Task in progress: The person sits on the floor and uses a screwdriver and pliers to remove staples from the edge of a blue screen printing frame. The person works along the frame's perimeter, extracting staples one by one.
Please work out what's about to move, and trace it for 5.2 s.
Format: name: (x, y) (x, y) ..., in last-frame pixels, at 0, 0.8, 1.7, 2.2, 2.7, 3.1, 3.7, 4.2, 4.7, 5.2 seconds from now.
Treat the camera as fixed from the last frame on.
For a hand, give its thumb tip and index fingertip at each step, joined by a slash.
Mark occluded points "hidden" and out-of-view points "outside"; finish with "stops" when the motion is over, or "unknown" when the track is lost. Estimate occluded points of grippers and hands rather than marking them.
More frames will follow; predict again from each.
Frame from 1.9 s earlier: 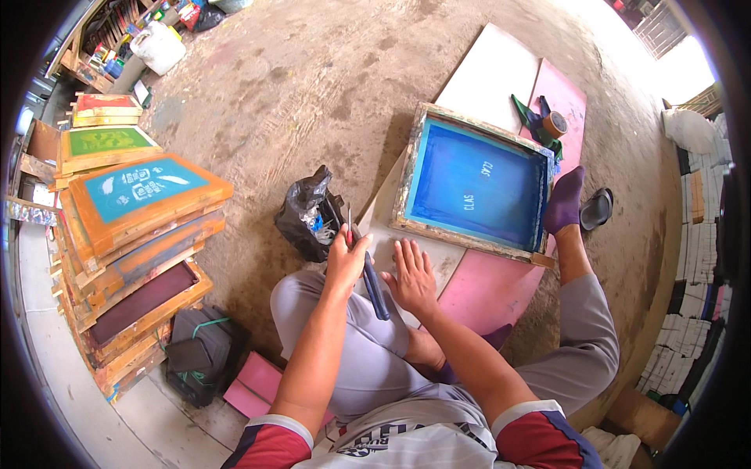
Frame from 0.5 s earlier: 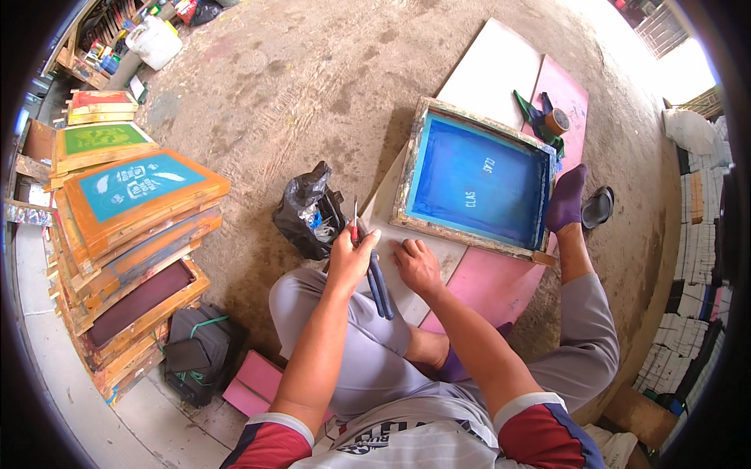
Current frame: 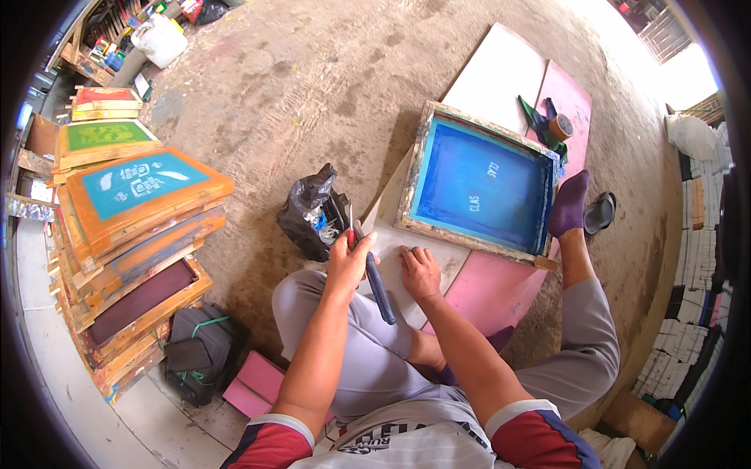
pliers with dark blue handles: (372, 273) (348, 279) (345, 276) (366, 273) (354, 270) (357, 272) (363, 271) (372, 272) (364, 272) (356, 263)
red-handled screwdriver: (351, 234) (319, 240) (319, 240) (343, 234) (327, 231) (334, 232) (340, 234) (347, 236) (336, 236) (325, 235)
left hand: (374, 233)/(368, 238) (337, 235)/(338, 235) (339, 236)/(340, 237) (363, 233)/(360, 231) (344, 228)/(345, 222) (353, 231)/(350, 223) (360, 233)/(357, 225) (367, 233)/(368, 229) (354, 229)/(355, 235) (339, 227)/(343, 228)
right hand: (402, 261)/(403, 247) (406, 244)/(408, 252) (347, 235)/(341, 222) (406, 294)/(408, 269) (367, 268)/(364, 245) (406, 291)/(409, 266) (407, 268)/(410, 250) (410, 254)/(409, 250) (396, 240)/(398, 240) (343, 228)/(340, 216)

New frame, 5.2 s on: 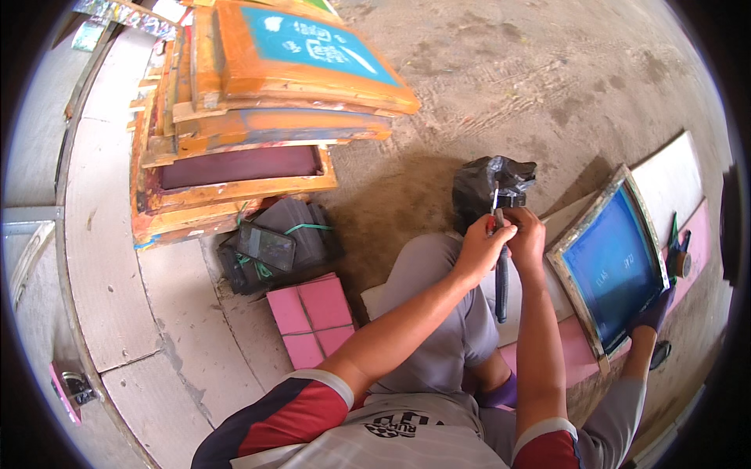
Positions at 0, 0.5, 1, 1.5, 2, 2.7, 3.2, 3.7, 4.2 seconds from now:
blue screen printing frame: (610, 267) (610, 267) (610, 267) (610, 267) (610, 267) (610, 267) (614, 265) (604, 286) (602, 303)
pliers with dark blue handles: (501, 265) (504, 276) (499, 271) (526, 274) (526, 290) (534, 300) (519, 262) (509, 251) (522, 251)
red-handled screwdriver: (490, 220) (502, 231) (496, 220) (509, 225) (532, 259) (555, 315) (592, 312) (568, 334) (563, 341)
left hand: (512, 225)/(509, 225) (523, 237)/(517, 240) (515, 230)/(511, 236) (517, 225)/(518, 242) (536, 251)/(544, 272) (565, 291)/(570, 256) (550, 258)/(542, 248) (537, 252)/(534, 231) (543, 254)/(538, 241)
right hand: (503, 221)/(506, 209) (545, 292)/(548, 284) (512, 287)/(524, 272) (527, 271)/(532, 258) (526, 295)/(541, 285) (559, 314)/(563, 310) (584, 313)/(592, 313) (561, 330)/(568, 337) (551, 337)/(559, 344)

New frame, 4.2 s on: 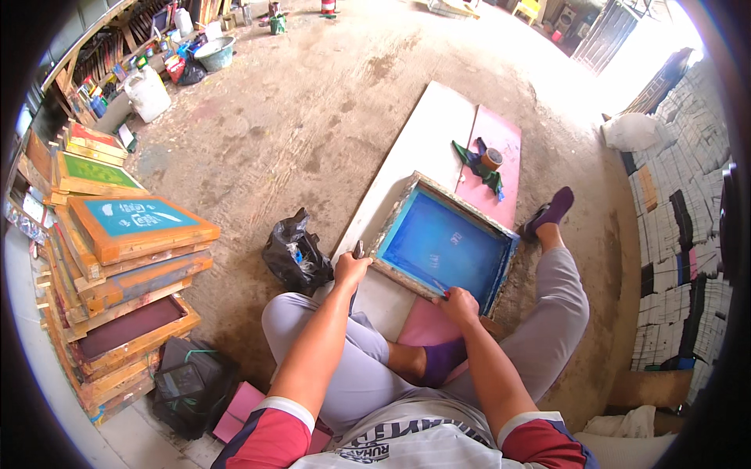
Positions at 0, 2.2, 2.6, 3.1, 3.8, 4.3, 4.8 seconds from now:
red-handled screwdriver: (447, 294) (387, 279) (388, 278) (390, 278) (390, 270) stops
left hand: (370, 260)/(362, 257) (364, 268)/(358, 272) (362, 265)/(356, 267) stops
right hand: (434, 301)/(449, 299) (390, 280)/(385, 272) (392, 279)/(387, 271) (393, 277)/(382, 273) (393, 272)/(388, 265) stops

